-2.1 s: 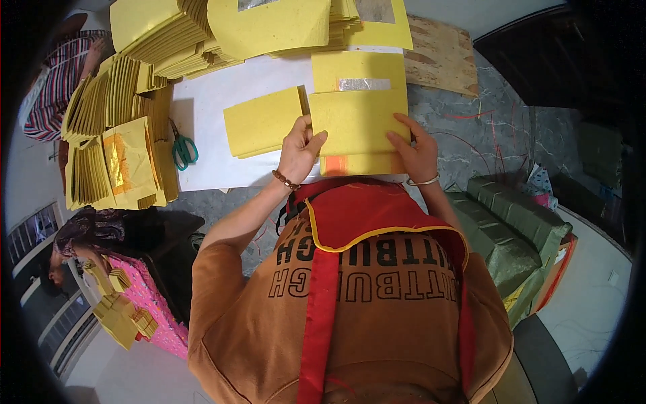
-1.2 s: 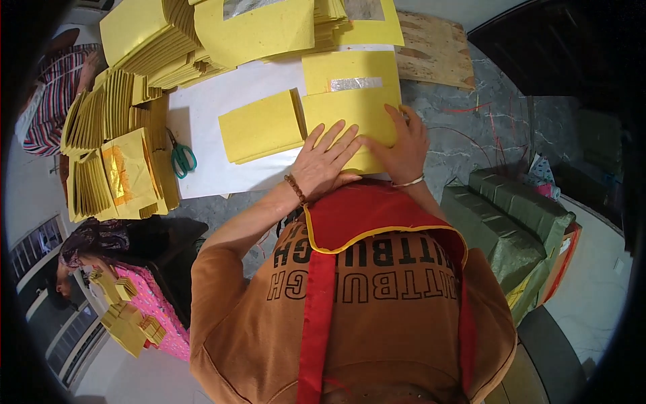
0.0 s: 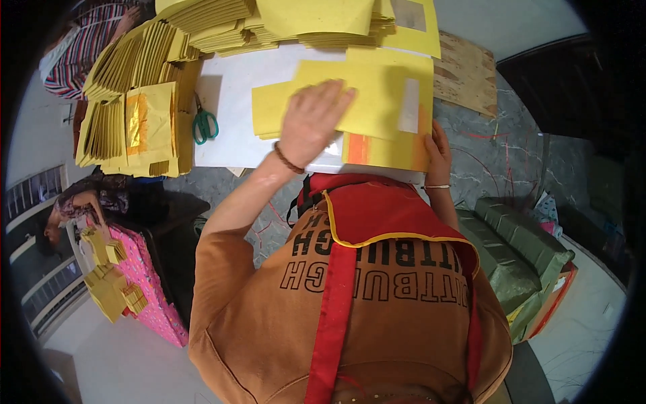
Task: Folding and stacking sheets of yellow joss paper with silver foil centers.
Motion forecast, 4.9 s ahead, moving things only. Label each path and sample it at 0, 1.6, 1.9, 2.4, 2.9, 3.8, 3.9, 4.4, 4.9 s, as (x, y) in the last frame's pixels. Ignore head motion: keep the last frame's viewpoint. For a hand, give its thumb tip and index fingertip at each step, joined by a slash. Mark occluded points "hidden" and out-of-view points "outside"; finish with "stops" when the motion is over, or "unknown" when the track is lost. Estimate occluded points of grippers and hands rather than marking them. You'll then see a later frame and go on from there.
yellow joss paper with silver foil: (346, 98) (308, 104) stops
yellow joss paper with silver foil: (398, 109) (387, 100) (388, 100) (388, 100) (388, 99) (387, 132) (387, 129) (384, 118) (383, 118)
left hand: (333, 119)/(353, 92) (380, 152)/(378, 145) (376, 145)/(375, 143) (376, 140)/(374, 141) (377, 139)/(376, 138) (340, 150)/(360, 146) (346, 147)/(355, 142) (352, 115)/(351, 116) (354, 107)/(350, 87)
right hand: (430, 134)/(431, 121) (437, 127)/(412, 122) (435, 125)/(410, 122) (443, 137)/(423, 129) (418, 145)/(419, 131) (417, 170)/(417, 160) (415, 166)/(414, 156) (411, 133)/(419, 115) (410, 133)/(417, 116)

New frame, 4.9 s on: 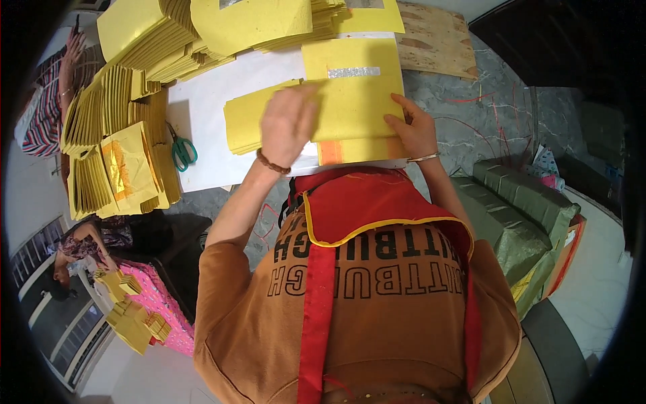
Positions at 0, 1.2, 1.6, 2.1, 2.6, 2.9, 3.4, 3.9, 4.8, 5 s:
yellow joss paper with silver foil: (355, 108) (353, 105) (268, 96) (267, 115) (261, 112) stops
left hand: (320, 106)/(312, 86) (353, 125)/(366, 100) (259, 118)/(267, 89) (284, 142)/(280, 116) (331, 153)/(336, 132) (345, 163)/(351, 145) (343, 139)/(341, 137) (338, 131)/(338, 132) (327, 139)/(340, 119) (314, 136)/(335, 123)
right hand: (387, 118)/(391, 98) (402, 108)/(402, 92) (401, 111)/(402, 91) (403, 113)/(405, 93) (395, 116)/(390, 109) (418, 107)/(397, 98) (413, 107)/(389, 105) (414, 105)/(390, 103) (390, 128)/(389, 117) (394, 131)/(394, 117)

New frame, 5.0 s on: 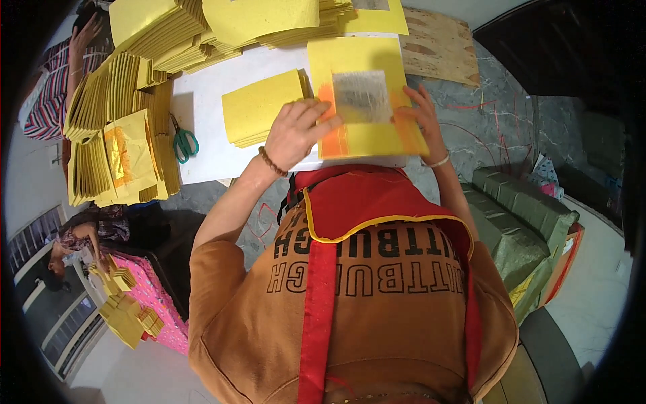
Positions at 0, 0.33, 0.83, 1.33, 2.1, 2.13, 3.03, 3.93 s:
yellow joss paper with silver foil: (361, 98) (361, 109) (359, 97) (358, 97) (358, 100) (358, 99) (295, 86) (266, 102)
left hand: (316, 130)/(337, 118) (326, 140)/(327, 133) (324, 102)/(314, 111) (326, 99)/(314, 82) (358, 141)/(359, 104) (357, 139)/(358, 104) (284, 109)/(292, 80) (283, 131)/(279, 101)
right hand: (396, 128)/(396, 114) (390, 143)/(388, 128) (385, 104)/(395, 84) (385, 103)/(393, 90) (390, 119)/(397, 100) (392, 118)/(398, 100) (418, 106)/(412, 95) (404, 111)/(404, 93)

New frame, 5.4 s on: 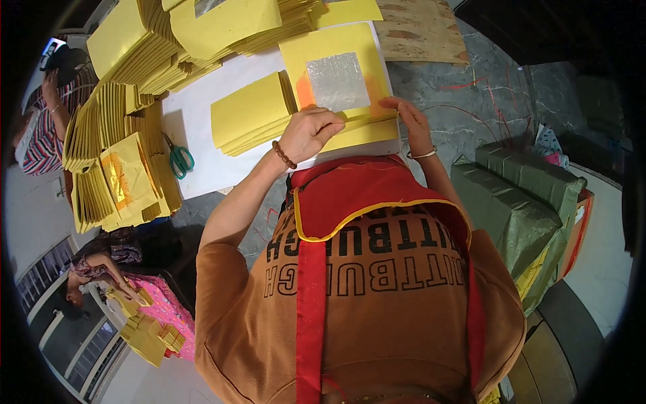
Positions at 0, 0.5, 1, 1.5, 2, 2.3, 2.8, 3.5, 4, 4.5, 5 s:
left hand: (341, 127)/(337, 125) (337, 122)/(337, 123) (337, 121)/(338, 123) (345, 141)/(362, 119) (347, 149)/(361, 126) (341, 127)/(347, 116) (301, 130)/(316, 113) (304, 105)/(297, 118) (302, 97)/(298, 98) (352, 121)/(351, 85) (350, 122)/(355, 94)
right hand: (400, 104)/(384, 102) (398, 104)/(382, 102) (394, 111)/(385, 102) (382, 116)/(383, 105) (388, 110)/(382, 105) (386, 113)/(383, 102) (386, 115)/(386, 100) (373, 99)/(377, 81) (371, 91)/(374, 74) (371, 90)/(375, 75) (366, 107)/(374, 86)

